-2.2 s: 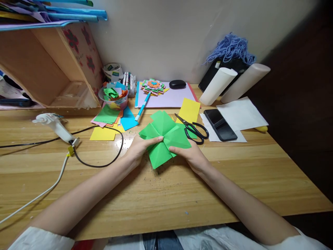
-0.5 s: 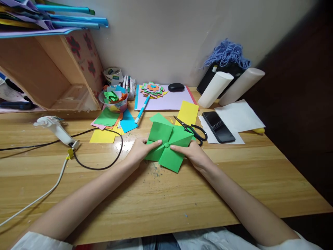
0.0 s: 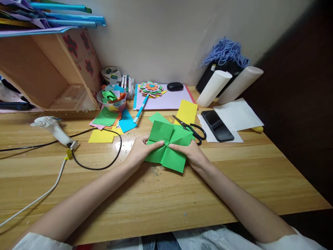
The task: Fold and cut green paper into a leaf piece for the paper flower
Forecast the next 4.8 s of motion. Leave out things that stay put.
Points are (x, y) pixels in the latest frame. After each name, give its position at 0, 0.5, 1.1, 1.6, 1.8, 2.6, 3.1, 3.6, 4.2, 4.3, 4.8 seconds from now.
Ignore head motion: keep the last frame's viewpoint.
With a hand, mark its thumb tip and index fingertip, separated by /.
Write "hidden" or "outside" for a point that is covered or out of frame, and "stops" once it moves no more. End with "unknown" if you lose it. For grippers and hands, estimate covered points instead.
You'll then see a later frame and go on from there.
folded green paper leaf: (168, 145) (168, 147) (169, 136) (170, 148) (168, 148) (168, 148) (167, 147) (170, 130) (163, 140) (164, 141) (163, 134)
left hand: (183, 144)/(182, 141) (185, 146)/(181, 140) (170, 130)/(162, 124) (184, 147)/(178, 135) (183, 145)/(179, 137) (185, 148)/(180, 139) (182, 143)/(181, 140) (191, 150)/(195, 147) (179, 143)/(180, 138) (179, 143)/(180, 138) (187, 147)/(184, 139)
right hand: (189, 147)/(190, 136) (189, 148)/(189, 135) (199, 138)/(198, 132) (193, 144)/(192, 137) (192, 144)/(191, 137) (188, 148)/(189, 140) (192, 142)/(188, 139) (203, 140)/(196, 127) (199, 136)/(196, 130) (197, 141)/(193, 136) (188, 148)/(187, 138)

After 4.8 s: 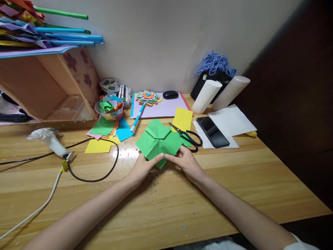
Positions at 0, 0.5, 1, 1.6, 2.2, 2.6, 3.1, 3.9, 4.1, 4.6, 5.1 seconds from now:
folded green paper leaf: (159, 143) (144, 135) (137, 134) (141, 136) (141, 136) (141, 136) (142, 136) (143, 137) (143, 137) stops
black scissors: (186, 137) (185, 137) (175, 162) (172, 166) stops
left hand: (183, 156)/(181, 148) (164, 142)/(166, 137) (158, 138)/(160, 135) (161, 139)/(161, 135) (161, 140)/(161, 135) (161, 139)/(161, 135) (163, 141)/(164, 136) (165, 142)/(166, 136) (165, 142)/(167, 137) (167, 144)/(167, 138) (168, 145)/(168, 137)
right hand: (184, 157)/(183, 146) (205, 144)/(207, 141) (206, 149)/(185, 172) (198, 150)/(186, 175) (194, 155)/(187, 173) (193, 156)/(188, 173) (196, 154)/(188, 173) stops

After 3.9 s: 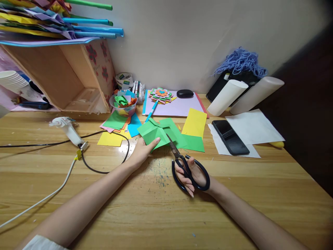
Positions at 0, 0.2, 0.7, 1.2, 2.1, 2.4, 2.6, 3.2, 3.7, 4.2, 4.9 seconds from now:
folded green paper leaf: (156, 133) (156, 133) (157, 134) (159, 133) (159, 133) (160, 131) (157, 132) (170, 182) (170, 179) (171, 158) (163, 142)
black scissors: (183, 163) (183, 163) (183, 163) (184, 163) (183, 163) (184, 164) (189, 161) (197, 148) (199, 147) (205, 145) (197, 149)
left hand: (179, 140)/(179, 134) (179, 140)/(179, 135) (181, 142)/(180, 135) (181, 143)/(181, 135) (183, 143)/(182, 137) (177, 139)/(179, 135) (171, 135)/(172, 132) (185, 173)/(192, 167) (184, 161)/(190, 155) (170, 131)/(188, 139) (193, 153)/(193, 154)
right hand: (209, 157)/(199, 174) (211, 157)/(199, 174) (211, 156)/(199, 174) (212, 157)/(199, 174) (208, 158)/(199, 174) (214, 159)/(199, 175) (229, 159)/(204, 172) (200, 160)/(209, 159) (201, 159)/(212, 158) (208, 152)/(217, 152) (205, 150)/(203, 154)

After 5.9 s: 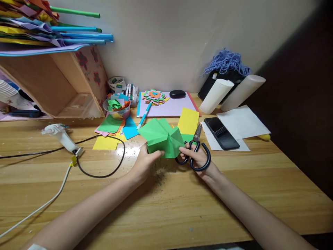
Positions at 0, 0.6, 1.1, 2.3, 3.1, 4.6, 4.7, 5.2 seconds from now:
folded green paper leaf: (162, 138) (145, 131) (140, 132) (145, 137) (145, 138) (146, 139) stops
black scissors: (195, 147) (188, 152) (179, 169) (177, 168) stops
left hand: (183, 152)/(182, 143) (175, 135)/(172, 127) (170, 132)/(167, 125) (176, 137)/(171, 134) (175, 137)/(171, 134) (176, 137)/(173, 134) (175, 137)/(173, 134) (178, 140)/(176, 136)
right hand: (198, 150)/(206, 149) (214, 147)/(196, 160) (213, 165)/(192, 184) (208, 166)/(192, 181) (206, 168)/(191, 180) (199, 172)/(191, 179) (197, 171)/(191, 178) (202, 171)/(191, 178)

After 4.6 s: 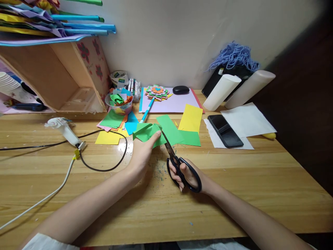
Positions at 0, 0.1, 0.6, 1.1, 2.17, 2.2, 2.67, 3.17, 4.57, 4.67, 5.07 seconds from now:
folded green paper leaf: (149, 134) (149, 134) (151, 135) (151, 135) (153, 136) (153, 136) (151, 127) (170, 166) (165, 125) (161, 129) (165, 133)
black scissors: (177, 164) (177, 164) (177, 164) (178, 164) (180, 163) (180, 163) (190, 157) (195, 142) (207, 137) (205, 138) (200, 141)
left hand: (179, 133)/(176, 129) (178, 133)/(176, 129) (181, 135)/(179, 131) (181, 135)/(179, 132) (184, 136)/(182, 134) (184, 136)/(182, 134) (174, 125)/(176, 126) (184, 170)/(184, 170) (177, 126)/(180, 125) (176, 127)/(179, 125) (179, 127)/(182, 129)
right hand: (202, 167)/(193, 175) (199, 167)/(193, 173) (204, 167)/(193, 174) (205, 167)/(194, 173) (207, 163)/(195, 174) (207, 163)/(195, 174) (234, 158)/(205, 166) (205, 153)/(204, 153) (214, 138)/(217, 140) (212, 138)/(216, 140) (204, 144)/(211, 142)

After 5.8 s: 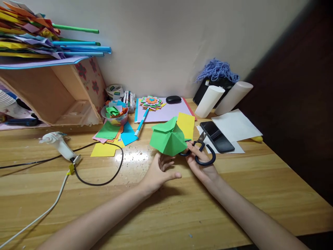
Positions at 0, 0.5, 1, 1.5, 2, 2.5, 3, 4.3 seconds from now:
folded green paper leaf: (168, 138) (147, 136) (144, 138) (146, 140) (145, 141) (146, 141) (147, 143) (151, 145)
black scissors: (199, 148) (178, 163) (176, 171) stops
left hand: (198, 174)/(192, 152) (170, 141)/(167, 134) (166, 139)/(165, 136) (169, 141)/(167, 138) (170, 141)/(168, 139) (169, 141)/(168, 139) (172, 143)/(170, 139) (174, 144)/(172, 140)
right hand: (206, 146)/(211, 145) (201, 154)/(188, 171) (202, 157)/(186, 185) (201, 160)/(187, 183) (201, 163)/(188, 183) (199, 164)/(189, 182) (204, 165)/(190, 182) (199, 170)/(191, 181)

